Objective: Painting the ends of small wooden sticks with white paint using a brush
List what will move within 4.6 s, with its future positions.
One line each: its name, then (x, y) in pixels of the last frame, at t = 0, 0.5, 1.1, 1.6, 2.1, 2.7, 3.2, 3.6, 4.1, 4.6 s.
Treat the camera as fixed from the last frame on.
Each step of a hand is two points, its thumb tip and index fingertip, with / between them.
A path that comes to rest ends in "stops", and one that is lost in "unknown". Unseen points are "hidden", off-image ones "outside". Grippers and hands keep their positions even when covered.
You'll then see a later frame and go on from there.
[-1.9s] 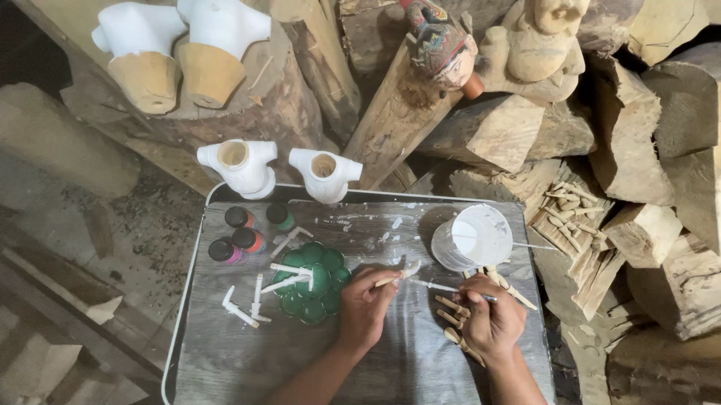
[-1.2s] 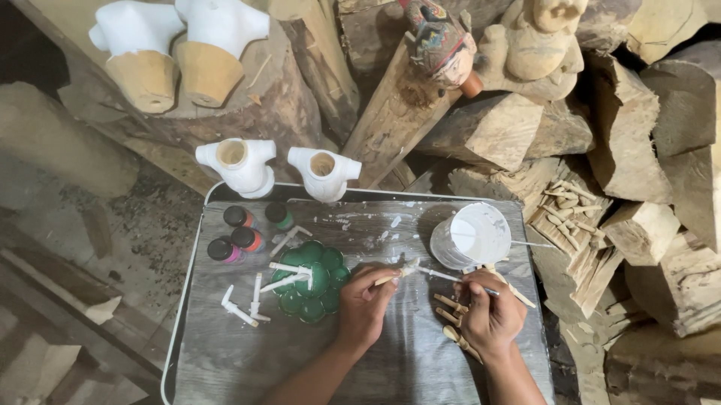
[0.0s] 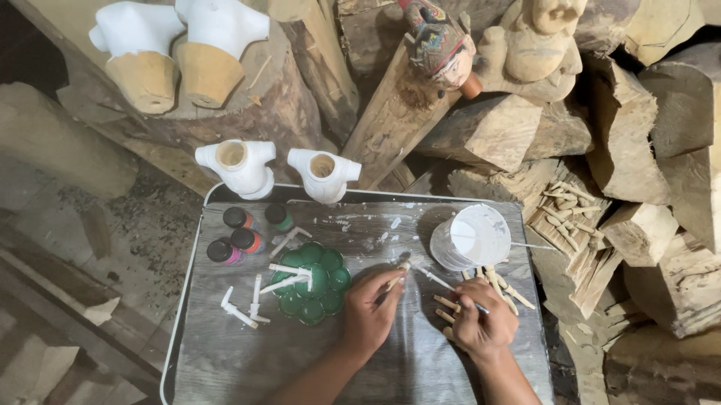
thin paintbrush: (451, 289) (448, 280) (441, 279) (447, 271) (440, 276) (447, 274) stops
left hand: (402, 284)/(404, 272) (405, 291)/(403, 271) (412, 293)/(406, 277) stops
right hand: (468, 301)/(464, 296) (464, 291)/(465, 284) (459, 294)/(456, 289) (466, 289)/(458, 280) (460, 284)/(452, 281) (470, 281)/(460, 279) (465, 276)/(455, 274) (469, 275)/(457, 273) (475, 281)/(465, 277) (469, 282)/(462, 272)

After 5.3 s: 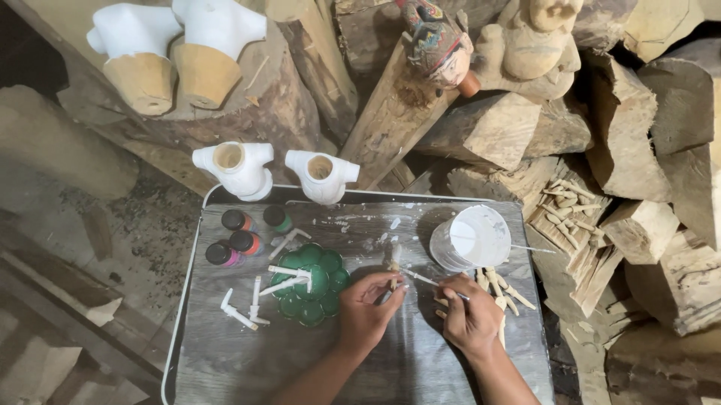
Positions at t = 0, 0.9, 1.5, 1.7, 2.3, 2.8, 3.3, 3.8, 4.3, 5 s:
thin paintbrush: (435, 283) (444, 272) (440, 277) (441, 281) (445, 275) (523, 297) (498, 260) (528, 266) (523, 262) (472, 281)
small carved wooden stick with bent end: (393, 271) (392, 273) (393, 274) (394, 272) (395, 272) (394, 274) (396, 273) (393, 276) (384, 263) (381, 258)
left hand: (405, 290)/(401, 279) (399, 287)/(396, 278) (402, 289)/(399, 278) (404, 290)/(401, 279) (408, 293)/(403, 281) (408, 294)/(404, 283) (411, 293)/(403, 283) (410, 293)/(403, 281) (380, 276)/(386, 268) (374, 270)/(383, 265)
right hand: (454, 290)/(445, 288) (466, 287)/(458, 279) (459, 292)/(452, 285) (464, 290)/(455, 286) (465, 287)/(457, 280) (544, 321)/(542, 314) (505, 255)/(503, 255) (554, 278)/(544, 275) (551, 276)/(536, 269) (510, 303)/(496, 293)

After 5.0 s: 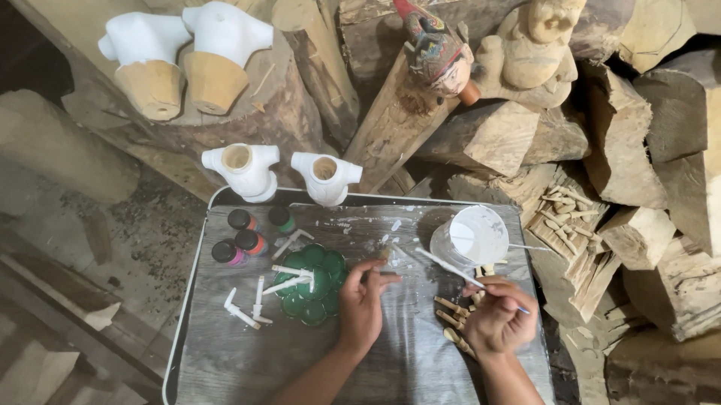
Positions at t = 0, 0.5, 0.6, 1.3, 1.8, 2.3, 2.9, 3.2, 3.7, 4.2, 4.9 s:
thin paintbrush: (472, 281) (451, 276) (452, 277) (455, 278) (452, 277) (450, 276) (448, 281) (451, 275) (444, 275) (439, 273) (436, 275)
left hand: (376, 270)/(386, 265) (378, 270)/(389, 266) (377, 271)/(388, 265) (379, 270)/(389, 266) (377, 270)/(389, 264) (378, 270)/(389, 265) (388, 275)/(394, 267) (391, 278)/(394, 264) (394, 282)/(396, 262) stops
right hand: (509, 303)/(496, 294) (487, 296)/(473, 289) (491, 297)/(478, 291) (493, 299)/(479, 291) (486, 299)/(475, 291) (482, 298)/(467, 289) (480, 299)/(466, 292) (482, 291)/(470, 286) (470, 287)/(460, 281) (456, 287)/(445, 282) (448, 288)/(441, 281)

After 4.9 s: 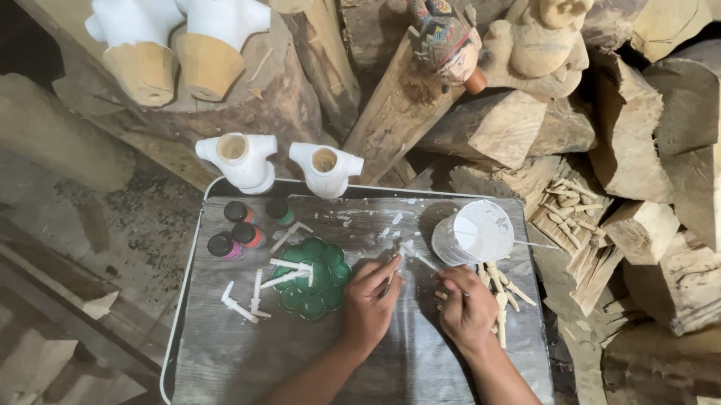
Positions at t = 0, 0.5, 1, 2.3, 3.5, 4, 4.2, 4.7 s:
thin paintbrush: (438, 271) (452, 272) (450, 270) (466, 278) (455, 270) (460, 265) (462, 275) (468, 265)
left hand: (399, 276)/(400, 256) (398, 277)/(400, 256) (396, 276)/(398, 255) (381, 272)/(386, 267) stops
right hand: (450, 285)/(444, 277) (476, 289)/(464, 284) (470, 284)/(458, 277) (502, 295)/(489, 290) (495, 279)/(482, 279) (503, 272)/(487, 273) (503, 279)/(488, 282) (513, 263)/(496, 270)

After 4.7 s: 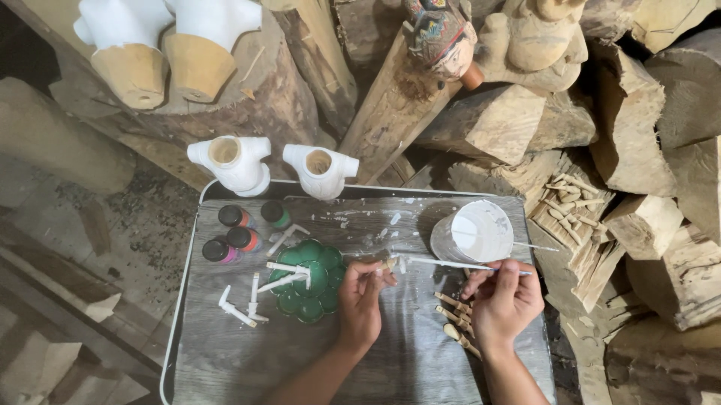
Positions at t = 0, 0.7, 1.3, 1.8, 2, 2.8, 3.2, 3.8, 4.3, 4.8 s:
thin paintbrush: (466, 266) (465, 270) (467, 278) (448, 277) (450, 281) (446, 281) (452, 276) (447, 282) (451, 283) (455, 275)
left hand: (375, 275)/(382, 270) (377, 272)/(384, 269) (390, 275)/(392, 266) (392, 275)/(395, 268) (394, 276)/(397, 267) (392, 275)/(395, 263) (395, 277)/(396, 265) (396, 276)/(398, 265) (397, 278)/(400, 271) (396, 276)/(399, 273)
right hand: (512, 263)/(494, 270) (513, 265)/(496, 274) (504, 295)/(494, 291) (478, 292)/(463, 285) (481, 298)/(466, 291) (473, 294)/(457, 287) (483, 289)/(472, 284) (470, 301)/(458, 292) (477, 301)/(465, 292) (483, 284)/(475, 283)

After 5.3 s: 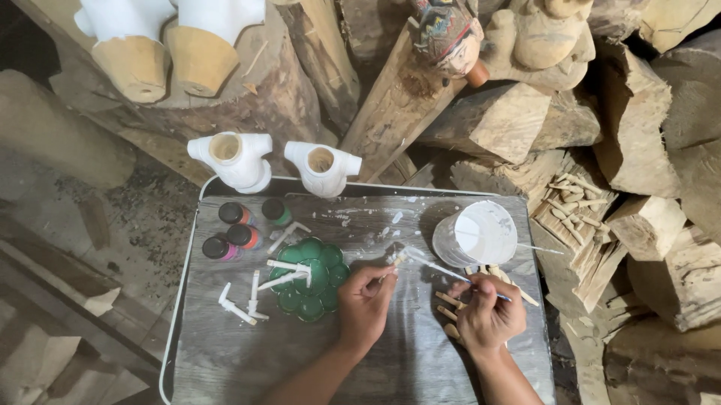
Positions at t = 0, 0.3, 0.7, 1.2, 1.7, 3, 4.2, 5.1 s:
thin paintbrush: (458, 277) (457, 275) (457, 274) (440, 285) (447, 282) (437, 291) stops
right hand: (491, 286)/(481, 288) (488, 283)/(478, 283) (490, 285)/(480, 284) (464, 307)/(456, 299) (471, 302)/(463, 292) (454, 312)/(447, 303) stops

